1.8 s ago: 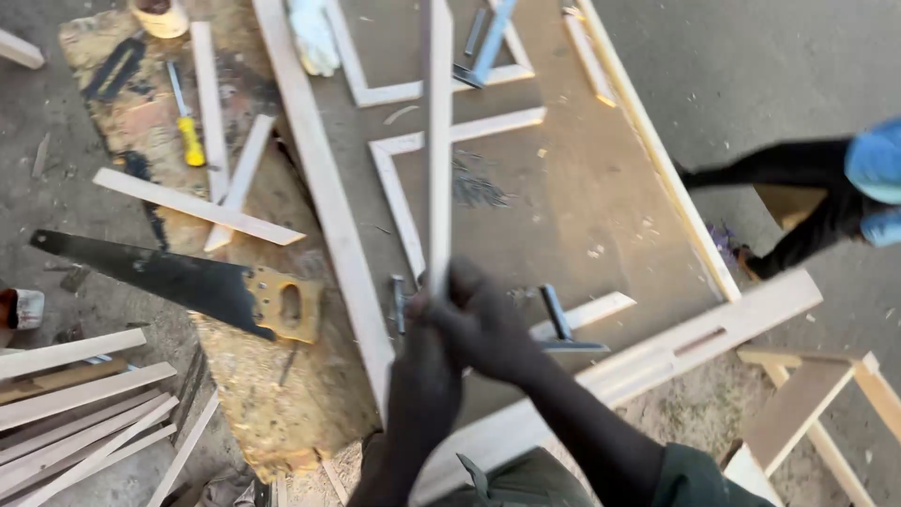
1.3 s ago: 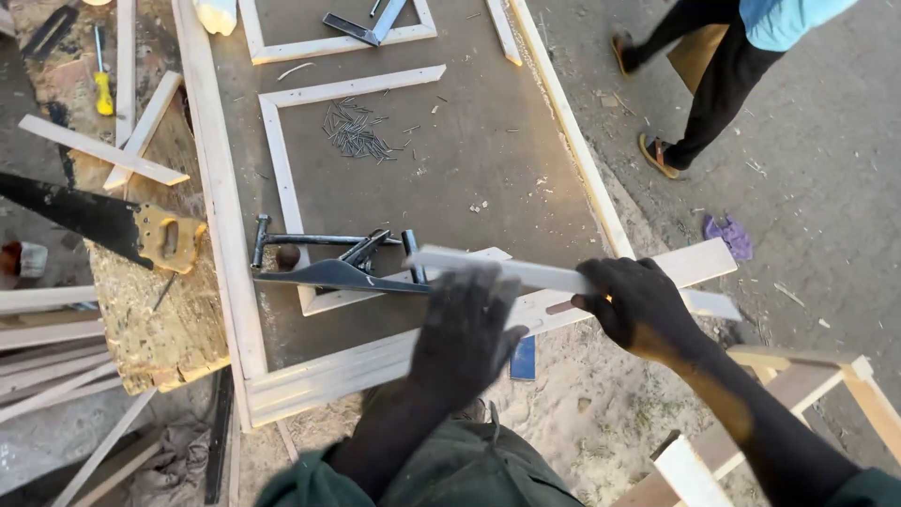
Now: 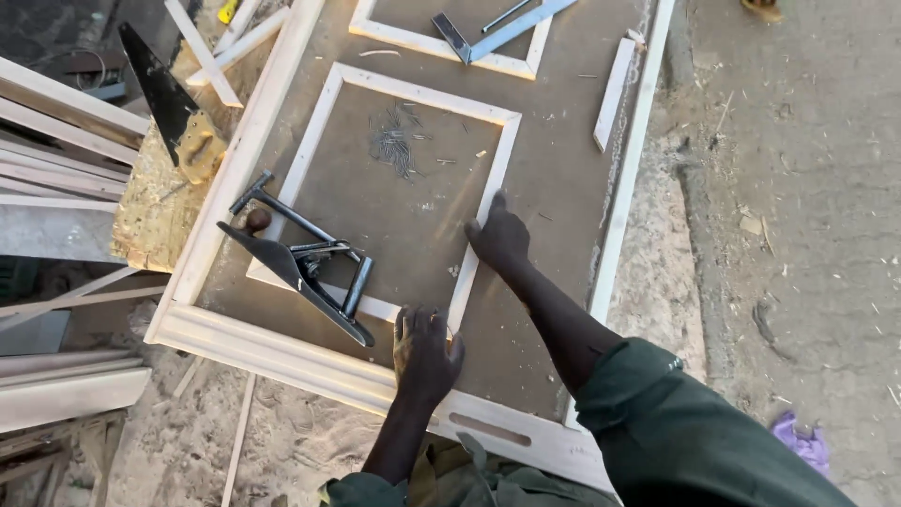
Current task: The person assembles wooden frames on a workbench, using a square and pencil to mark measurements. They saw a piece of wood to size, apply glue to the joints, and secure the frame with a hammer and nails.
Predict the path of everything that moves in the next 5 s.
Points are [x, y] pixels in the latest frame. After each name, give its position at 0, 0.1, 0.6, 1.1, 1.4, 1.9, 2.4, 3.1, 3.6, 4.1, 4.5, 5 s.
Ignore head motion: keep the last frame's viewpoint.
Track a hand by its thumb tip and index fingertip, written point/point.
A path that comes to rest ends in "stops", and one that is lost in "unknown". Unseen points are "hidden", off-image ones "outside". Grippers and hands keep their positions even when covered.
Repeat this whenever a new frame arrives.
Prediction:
mitred wooden strip: [481, 225] [490, 222] [484, 218] [481, 216] [476, 200] [479, 210] [494, 232] [498, 237] [496, 236] [495, 222] [499, 200] [500, 200]
left hand: [458, 339]/[445, 316] [457, 336]/[447, 316] [456, 338]/[437, 312] [462, 302]/[444, 284] [456, 292]/[443, 285] [463, 267]/[450, 256] [497, 237]/[481, 227] [507, 241]/[494, 233] [506, 240]/[492, 235] [505, 223]/[493, 219] [501, 222]/[525, 218] [481, 208]/[495, 240]
right hand: [472, 224]/[503, 198] [476, 222]/[505, 195] [471, 221]/[503, 197] [481, 175]/[511, 157] [480, 169]/[510, 154] [476, 168]/[508, 160] [591, 286]/[591, 291] [621, 276]/[600, 271] [538, 91]/[522, 85] outside outside outside

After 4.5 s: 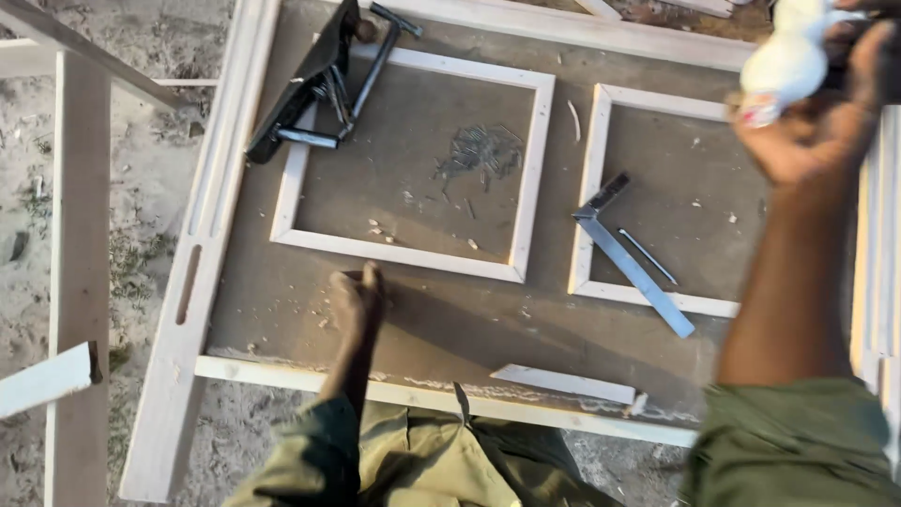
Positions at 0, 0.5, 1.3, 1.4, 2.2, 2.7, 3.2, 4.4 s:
mitred wooden strip: [397, 256] [399, 258] [330, 332] [311, 313] [273, 301] [317, 354] [293, 366] [323, 334]
white plastic glue bottle: [791, 56] [649, 113] [415, 123] [427, 114] [425, 130] [299, 100] [240, 82] [235, 279]
left hand: [371, 260]/[381, 286] [378, 236]/[357, 258] [304, 315]/[313, 314] [265, 298]/[278, 299] [228, 289]/[238, 287] [264, 315]/[306, 292] [238, 327]/[288, 299] [264, 299]/[306, 271]
right hand: [879, 36]/[829, 28] [615, 141]/[617, 120] [291, 177]/[318, 167] [306, 157]/[329, 155] [288, 185]/[326, 172] [183, 156]/[198, 130] [131, 125]/[153, 107] [191, 303]/[214, 288]

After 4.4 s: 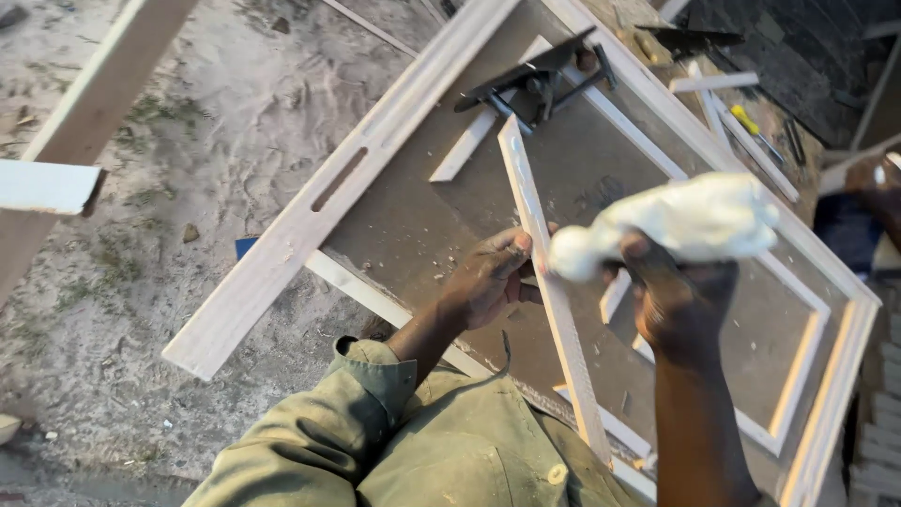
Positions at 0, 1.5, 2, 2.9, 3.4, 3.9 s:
mitred wooden strip: [555, 293] [472, 183] [517, 251] [543, 269] [548, 262] [530, 253]
white plastic glue bottle: [669, 225] [727, 330] [750, 354] stops
left hand: [526, 239]/[550, 233] [444, 148]/[459, 142] [504, 199]/[506, 215] [555, 239]/[532, 251] [552, 245]/[526, 248] [460, 197]/[463, 188]
right hand: [618, 225]/[639, 223] [720, 332]/[711, 328] [763, 355]/[757, 358] [591, 334]/[603, 318] [602, 311]/[616, 309] [602, 303]/[612, 303]

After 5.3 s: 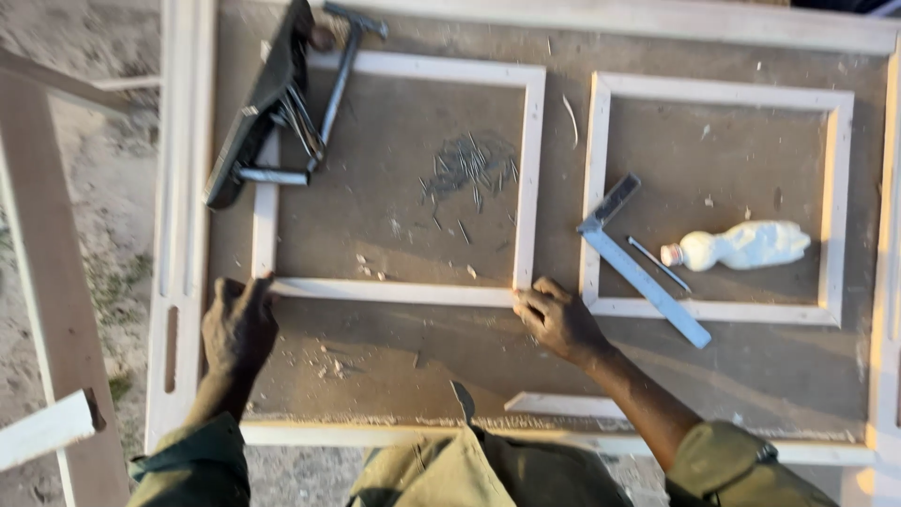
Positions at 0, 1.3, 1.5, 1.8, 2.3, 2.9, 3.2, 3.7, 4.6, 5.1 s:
metal claw hammer: [339, 82] [553, 211] [577, 295] [539, 398] [537, 415] [497, 362] [518, 374] [509, 370] [522, 360] [512, 364]
small steel nail: hidden hidden hidden hidden hidden [474, 302] [481, 308] [490, 311] stops
left hand: [269, 297]/[270, 278] [452, 202]/[455, 214] [409, 222]/[405, 223] [461, 220]/[455, 217] [467, 256]/[481, 248] [468, 295]/[466, 297] [477, 294]/[483, 298] [490, 306]/[491, 308] [479, 306]/[484, 289] [473, 310]/[482, 292]
right hand: [517, 305]/[521, 307] [501, 269]/[507, 278] [529, 360]/[520, 373] [496, 450]/[490, 473] [510, 472]/[490, 478] [481, 403]/[453, 424] [498, 426]/[464, 442] [492, 425]/[471, 436] [498, 412]/[480, 419] [494, 413]/[477, 423]

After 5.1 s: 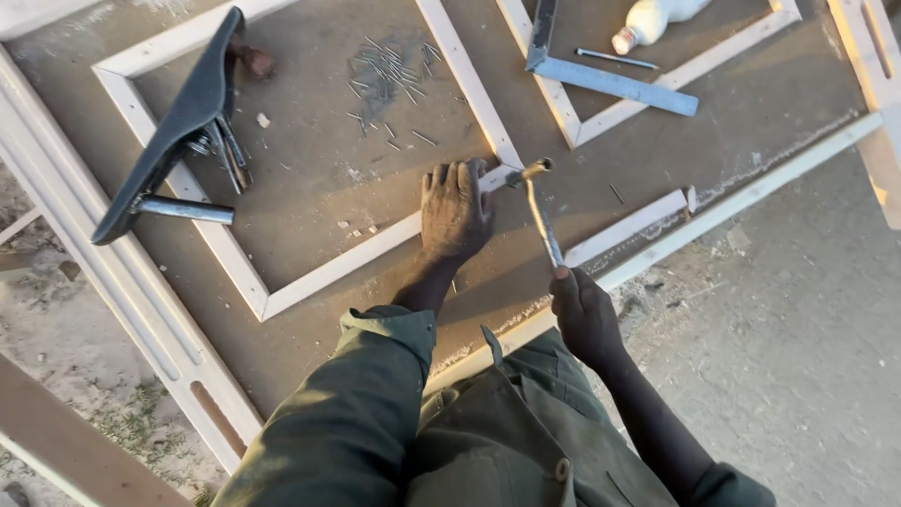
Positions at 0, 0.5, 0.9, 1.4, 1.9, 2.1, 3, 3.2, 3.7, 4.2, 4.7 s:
metal claw hammer: [543, 225] [556, 209] [569, 231] [545, 206] [531, 225] [545, 192] [561, 121] [564, 165] [443, 303] [353, 333] [339, 322]
left hand: [479, 197]/[477, 169] [478, 194]/[476, 166] [481, 193]/[473, 166] [480, 195]/[471, 162] [481, 198]/[471, 163] [484, 196]/[468, 167] [456, 119]/[456, 122] [463, 129]/[461, 126] [286, 316]/[289, 318] [286, 318]/[282, 322] [286, 314]/[281, 315]
right hand: [559, 267]/[548, 291] [555, 259]/[550, 288] [554, 286]/[557, 273] [533, 258]/[536, 269] [540, 254]/[543, 274] [564, 249]/[556, 272] [582, 167]/[580, 218] [583, 218]/[580, 261] [483, 328]/[502, 367] [401, 358]/[425, 374] [383, 357]/[415, 364]

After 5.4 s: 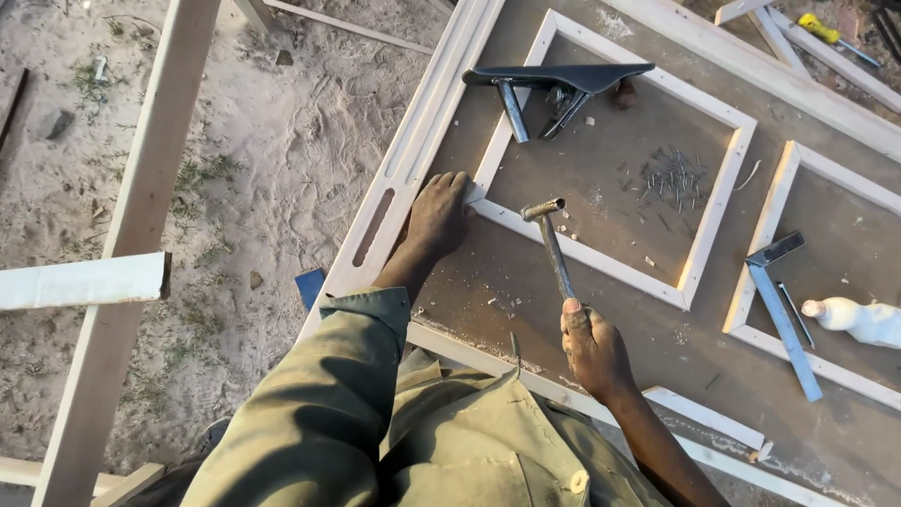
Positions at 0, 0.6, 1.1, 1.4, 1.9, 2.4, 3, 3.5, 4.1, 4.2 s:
metal claw hammer: [556, 261] [536, 263] [565, 241] [554, 242] [549, 237] [666, 310] [754, 298] [715, 313] [653, 301] [640, 296]
small steel nail: hidden hidden hidden hidden hidden hidden [646, 164] [605, 234] [605, 253] [602, 249]
left hand: [472, 217]/[467, 191] [473, 215]/[463, 173] [472, 215]/[465, 183] [470, 213]/[464, 184] [474, 214]/[463, 168] [624, 198]/[611, 202] [637, 183]/[631, 179] [602, 240]/[610, 233] [607, 254]/[602, 256] [605, 254]/[600, 254]
right hand: [576, 306]/[564, 342] [546, 294]/[549, 319] [560, 288]/[550, 319] [558, 285]/[549, 316] [566, 279]/[558, 307] [664, 351]/[657, 385] [756, 339]/[749, 374] [719, 354]/[694, 392] [664, 344]/[642, 373] [654, 338]/[636, 367]

